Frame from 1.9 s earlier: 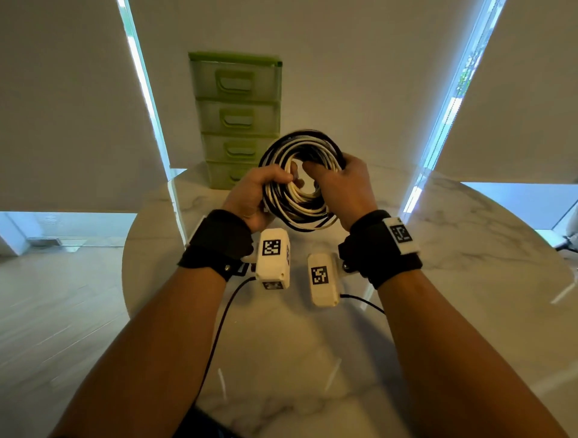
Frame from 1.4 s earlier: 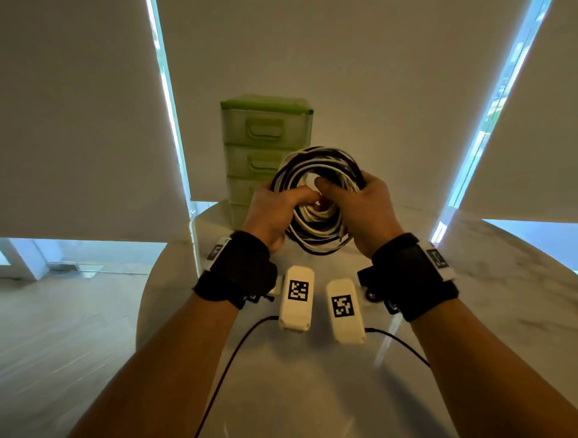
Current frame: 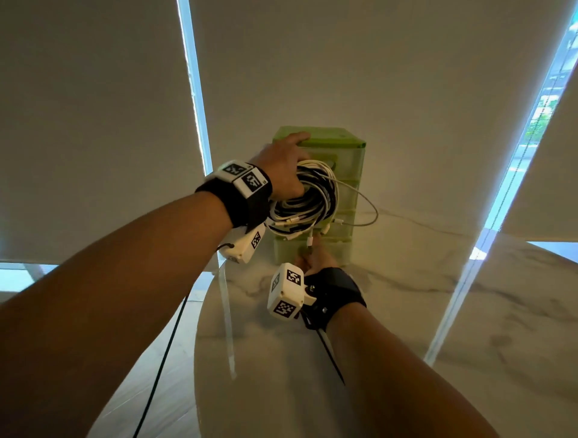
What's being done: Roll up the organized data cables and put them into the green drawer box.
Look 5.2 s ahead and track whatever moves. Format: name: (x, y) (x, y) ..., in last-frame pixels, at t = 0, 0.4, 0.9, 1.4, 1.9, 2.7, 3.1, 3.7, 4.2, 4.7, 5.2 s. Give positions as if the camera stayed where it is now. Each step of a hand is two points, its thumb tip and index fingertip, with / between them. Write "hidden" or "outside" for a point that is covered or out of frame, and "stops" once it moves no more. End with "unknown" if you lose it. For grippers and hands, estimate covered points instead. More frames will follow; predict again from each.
coiled black and white cables: (303, 199) (306, 198) (309, 199) (318, 203) (324, 204) (325, 211) (318, 234) (315, 262) (316, 273) (310, 279) (309, 283)
translucent drawer with green handle: (312, 251) (306, 257) (308, 271) (314, 297) (316, 306) stops
left hand: (304, 188)/(311, 171) (305, 183)/(314, 165) (305, 186)/(309, 167) (315, 188)/(319, 163) (321, 197)/(322, 175) (314, 215)/(317, 200) (322, 231)/(314, 233) (291, 253)/(283, 262) (297, 250)/(299, 253) (301, 259)/(298, 260) (304, 263)/(302, 259)
right hand: (307, 225)/(295, 242) (314, 239)/(319, 248) (326, 272)/(321, 273) (341, 314)/(328, 318) (356, 184)/(375, 149) (336, 189)/(327, 198) (325, 209)/(328, 231) (316, 245)/(324, 265) (318, 256)/(326, 270) (291, 277)/(320, 238) (303, 308)/(322, 254)

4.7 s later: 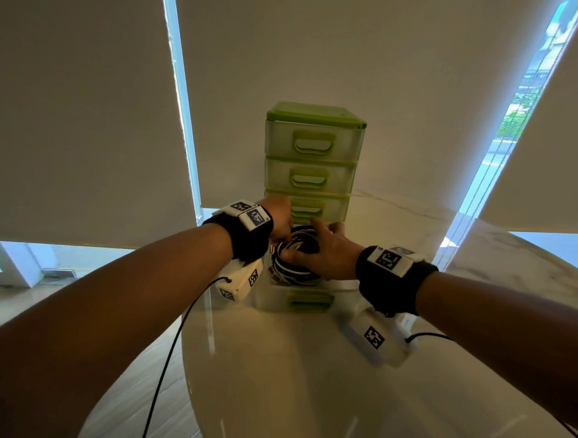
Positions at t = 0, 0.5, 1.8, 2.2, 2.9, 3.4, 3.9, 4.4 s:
coiled black and white cables: (298, 256) (298, 260) (308, 218) (296, 196) (297, 197) (302, 208) (303, 205) (300, 199)
left hand: (289, 236)/(286, 237) (292, 239)/(289, 236) (300, 248)/(306, 213) (278, 237)/(283, 208) (289, 242)/(274, 214) (295, 229)/(265, 210) (293, 224)/(262, 204) (294, 216)/(270, 206)
right hand: (280, 252)/(308, 216) (291, 281)/(310, 231) (294, 257)/(311, 235) (286, 249)/(301, 235) (295, 257)/(305, 239) (325, 223)/(326, 234) (322, 221)/(340, 233) (314, 242)/(319, 231)

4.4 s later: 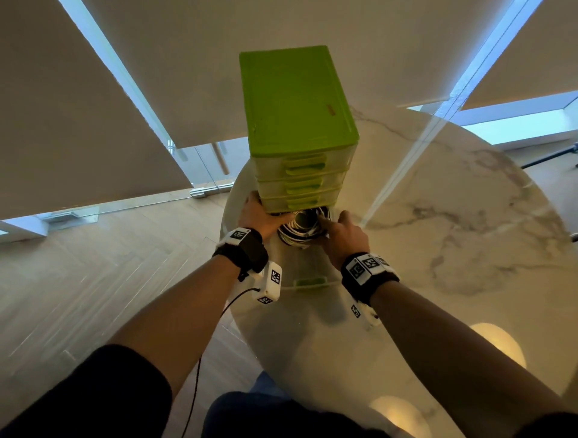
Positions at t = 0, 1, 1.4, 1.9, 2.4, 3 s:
translucent drawer with green handle: (305, 260) (307, 252) (307, 248) (305, 233) (303, 231) (300, 218)
left hand: (295, 213)/(267, 193) (324, 161)/(330, 108) (320, 167)/(328, 107) (301, 188)/(328, 111) (281, 247)/(260, 195) (283, 231)/(263, 200)
right hand: (317, 235)/(318, 215) (327, 230)/(333, 230) (323, 233)/(334, 225) (324, 253)/(325, 238) (326, 250)/(350, 190) (318, 227)/(337, 194)

